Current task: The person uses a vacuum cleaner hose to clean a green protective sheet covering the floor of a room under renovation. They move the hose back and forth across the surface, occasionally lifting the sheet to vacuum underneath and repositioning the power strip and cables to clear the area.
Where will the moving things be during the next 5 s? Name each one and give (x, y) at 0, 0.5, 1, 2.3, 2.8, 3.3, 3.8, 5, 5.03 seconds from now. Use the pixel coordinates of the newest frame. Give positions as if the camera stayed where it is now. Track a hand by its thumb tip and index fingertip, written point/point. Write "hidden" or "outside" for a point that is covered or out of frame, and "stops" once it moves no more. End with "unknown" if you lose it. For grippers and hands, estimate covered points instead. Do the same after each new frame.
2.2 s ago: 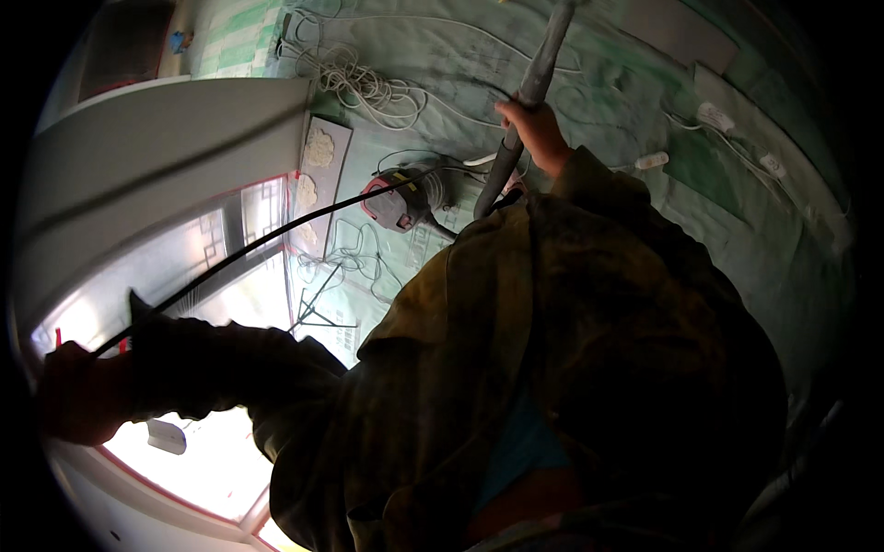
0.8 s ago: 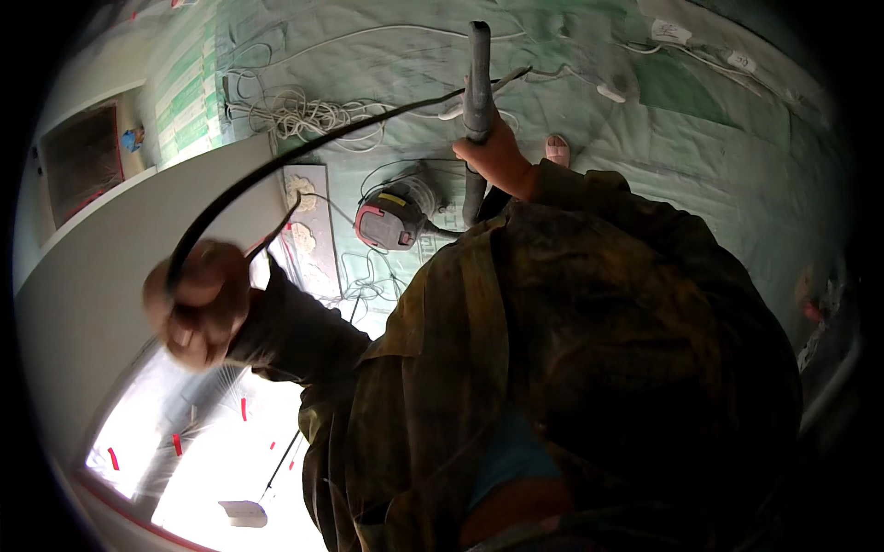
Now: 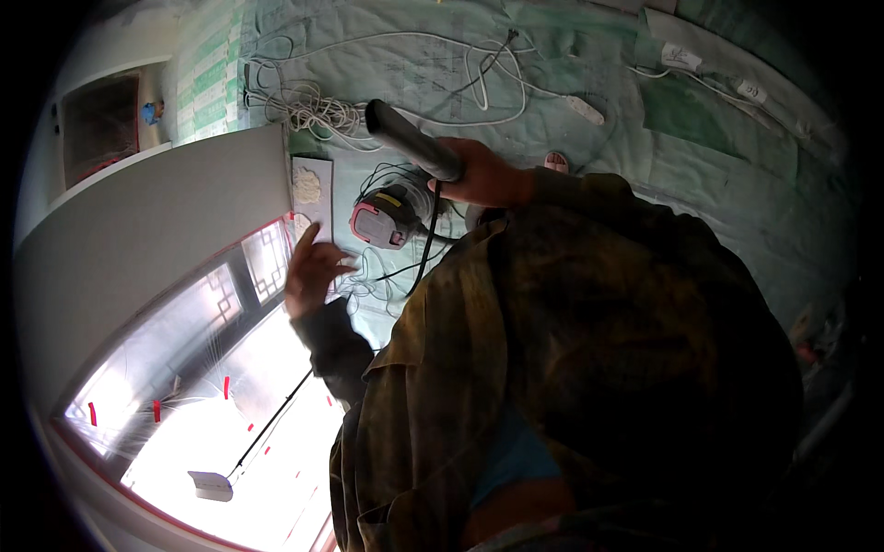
grey vacuum hose with nozzle: (439, 163) (484, 195) (513, 148) (386, 167) (509, 222) (525, 199) (540, 142) (532, 100) (532, 102)
black power cord with plug: (434, 221) (440, 200) (487, 130) (653, 46) (686, 22) (652, 85) (614, 119) (620, 96) (603, 80)
white power strip: (584, 109) (584, 109) (584, 109) (584, 109) (584, 109) (584, 109) (584, 109) (592, 78) (595, 81)
left hand: (317, 254)/(335, 212) (391, 145)/(385, 153) (493, 144)/(495, 129) (411, 169)/(413, 167) (538, 223)/(538, 225) (544, 190)/(541, 189) (550, 145)/(541, 149) (534, 104)/(527, 102) (534, 105)/(527, 104)
right hand: (441, 194)/(428, 165) (480, 211)/(456, 188) (504, 130)/(497, 150) (655, 56)/(646, 60) (682, 28)/(670, 30) (655, 87)/(663, 98) (615, 125)/(619, 128) (611, 89)/(603, 85) (615, 97)/(607, 87)

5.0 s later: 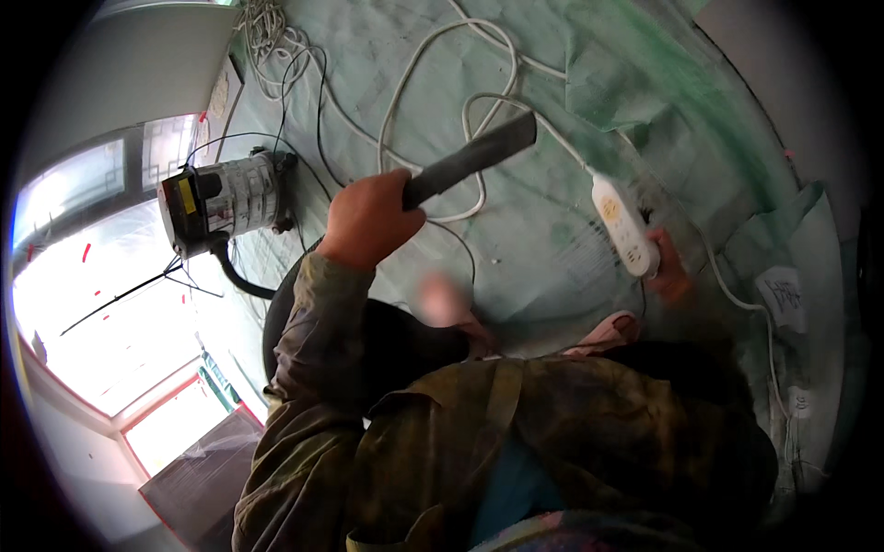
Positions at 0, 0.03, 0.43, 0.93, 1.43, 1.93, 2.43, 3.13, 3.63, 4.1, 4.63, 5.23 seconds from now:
grey vacuum hose with nozzle: (418, 189) (417, 193) (403, 202) (399, 217) (430, 222) (442, 228) (418, 235) (424, 240) (426, 246) (437, 242) (426, 253) (422, 247)
black power cord with plug: (645, 287) (644, 232) (649, 234) (641, 247) (571, 244) (582, 248) (666, 255) (575, 226) (628, 255) (641, 261) (635, 260) (628, 284)
white power strip: (622, 226) (623, 236) (628, 241) (579, 239) (572, 244) (589, 236) (604, 245) (573, 245) (607, 251) (620, 254) (613, 255) (613, 255)
left hand: (411, 203)/(401, 189) (412, 204)/(402, 190) (397, 222)/(392, 208) (398, 233)/(390, 217) (417, 237)/(411, 220) (425, 245)/(421, 225) (411, 253)/(408, 227) (423, 255)/(415, 230) (419, 260)/(415, 235) (427, 260)/(428, 235) (419, 268)/(418, 239) (412, 261)/(414, 221)
right hand: (643, 260)/(636, 240) (638, 276)/(641, 249) (646, 262)/(632, 257) (635, 255)/(637, 250) (566, 252)/(588, 198) (577, 258)/(580, 231) (644, 255)/(665, 245) (569, 237)/(587, 195) (622, 261)/(626, 241) (630, 263)/(644, 249) (639, 257)/(635, 266) (628, 288)/(635, 280)

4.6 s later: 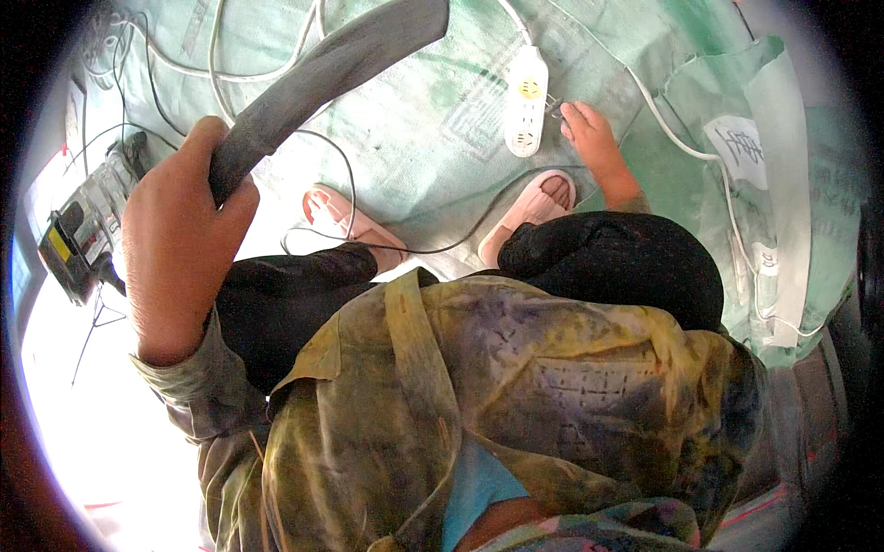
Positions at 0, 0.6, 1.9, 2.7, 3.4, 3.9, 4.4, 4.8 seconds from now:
grey vacuum hose with nozzle: (235, 155) (231, 149) (220, 167) (228, 165) (227, 163) (235, 154) (237, 150) (269, 123)
black power cord with plug: (558, 110) (552, 139) (552, 123) (540, 126) stops
left hand: (230, 179)/(219, 140) (223, 174)/(212, 120) (206, 183)/(192, 133) (212, 186)/(201, 130) (212, 185)/(201, 123) (213, 173)/(210, 119) (215, 171)/(215, 113) (259, 147)/(246, 116)
right hand: (564, 106)/(560, 117) (555, 143)/(562, 133) (556, 128)/(562, 120) (546, 137)/(553, 128) (543, 135)/(550, 127) (546, 140)/(548, 131) (550, 133)/(548, 122) (535, 126)/(546, 123)

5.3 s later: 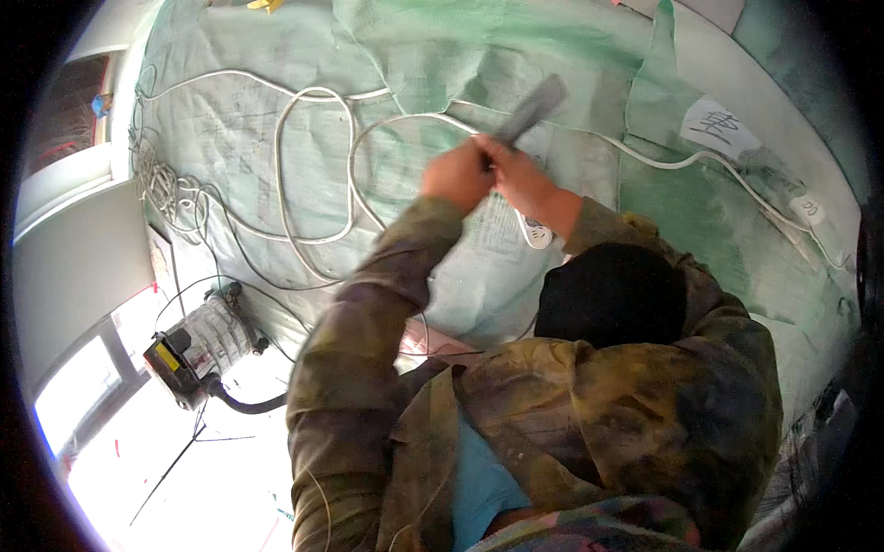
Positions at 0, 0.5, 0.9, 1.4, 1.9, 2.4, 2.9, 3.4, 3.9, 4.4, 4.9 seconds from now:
grey vacuum hose with nozzle: (495, 149) (563, 181) (542, 175) (508, 198) (508, 221) (535, 180) (558, 199) (603, 179) (588, 100) (559, 92) (505, 67)
green protective sheet piece: (497, 58) (497, 58) (514, 65) (510, 70) (501, 72) (504, 72) (500, 76) (504, 57) (502, 57) (496, 53) (485, 54)
left hand: (494, 169)/(476, 158) (471, 88)/(479, 108) (427, 99)/(431, 103) (434, 97)/(431, 88) (425, 108)/(428, 95) (420, 112)/(422, 98) (411, 117)/(413, 103) (418, 118)/(421, 104) (417, 126)/(419, 111) stops
right hand: (484, 142)/(469, 141) (589, 125)/(578, 140) (569, 108)/(554, 126) (510, 135)/(505, 156) (503, 151)/(499, 173) (530, 110)/(527, 127) (542, 133)/(538, 152) (620, 116)/(607, 130) (601, 36)/(590, 55) (542, 22)/(542, 44) outside/(478, 18)

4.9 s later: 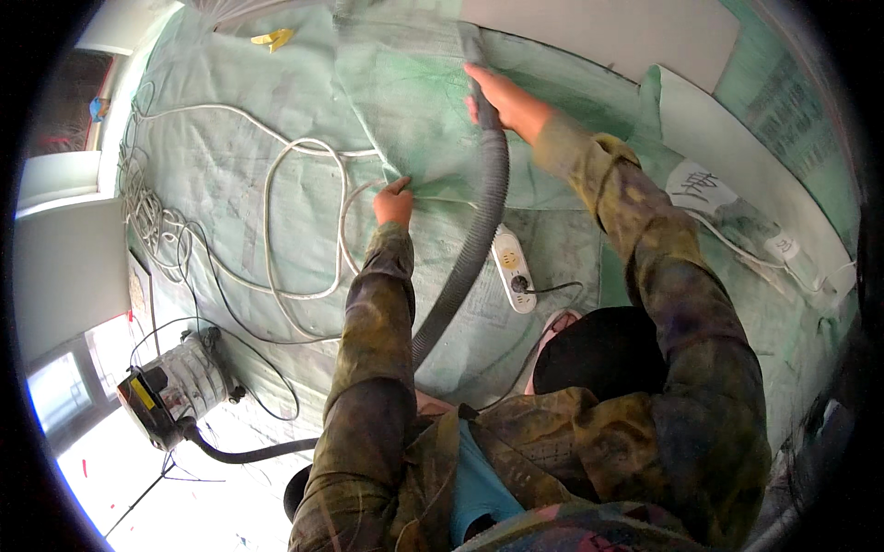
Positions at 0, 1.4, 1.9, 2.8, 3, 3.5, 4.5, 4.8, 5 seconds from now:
grey vacuum hose with nozzle: (493, 135) (466, 97) (454, 183) (480, 165) (559, 139) (422, 143) (608, 223) (593, 221) (588, 228)
green protective sheet piece: (477, 124) (472, 121) (507, 109) (504, 127) (482, 124) (492, 125) (486, 142) (492, 140) (481, 139)
left hand: (404, 192)/(404, 177) (415, 193)/(415, 177) (430, 189)/(431, 174) (420, 192)/(419, 177) (413, 194)/(413, 178) (409, 187)/(410, 177) (372, 147)/(378, 145) (406, 146)/(412, 142) (371, 138)/(389, 133)
right hand: (466, 63)/(470, 84) (435, 41)/(444, 59) (399, 133)/(412, 151) (491, 89)/(483, 111) (604, 101)/(583, 111) (449, 70)/(433, 91) (572, 154)/(567, 158) (567, 158)/(569, 156) (555, 158)/(561, 156)

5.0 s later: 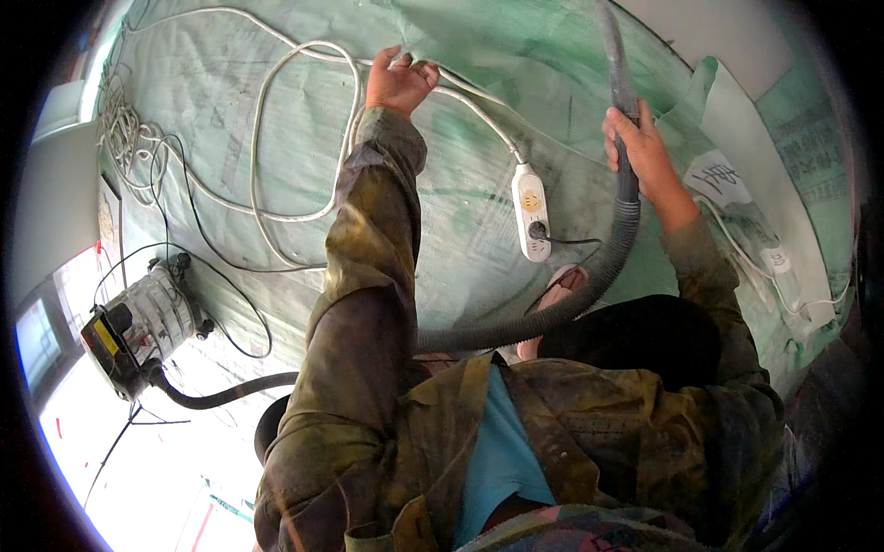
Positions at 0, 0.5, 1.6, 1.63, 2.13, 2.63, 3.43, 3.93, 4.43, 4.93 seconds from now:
grey vacuum hose with nozzle: (628, 188) (650, 195) (590, 168) (581, 161) (552, 138) (660, 229) (631, 203) (615, 195) (666, 235) (677, 228)
green protective sheet piece: (539, 69) (559, 72) (509, 60) (500, 58) (502, 68) (520, 84) stops
left hand: (395, 48)/(415, 47) (430, 25)/(457, 19) (343, 63)/(319, 50) (346, 68)/(322, 55) (451, 72)/(444, 37) (447, 90)/(446, 37) (436, 99)/(447, 37) (435, 97)/(448, 36) (429, 96)/(443, 37) (425, 97)/(441, 36)
right hand: (611, 109)/(613, 109) (656, 120)/(653, 125) (556, 89)/(546, 111) (546, 85)/(536, 108) (516, 75)/(513, 98) (657, 158)/(641, 171) (608, 138)/(597, 159) (565, 124)/(565, 151) (646, 171)/(640, 193) (663, 164)/(659, 182)

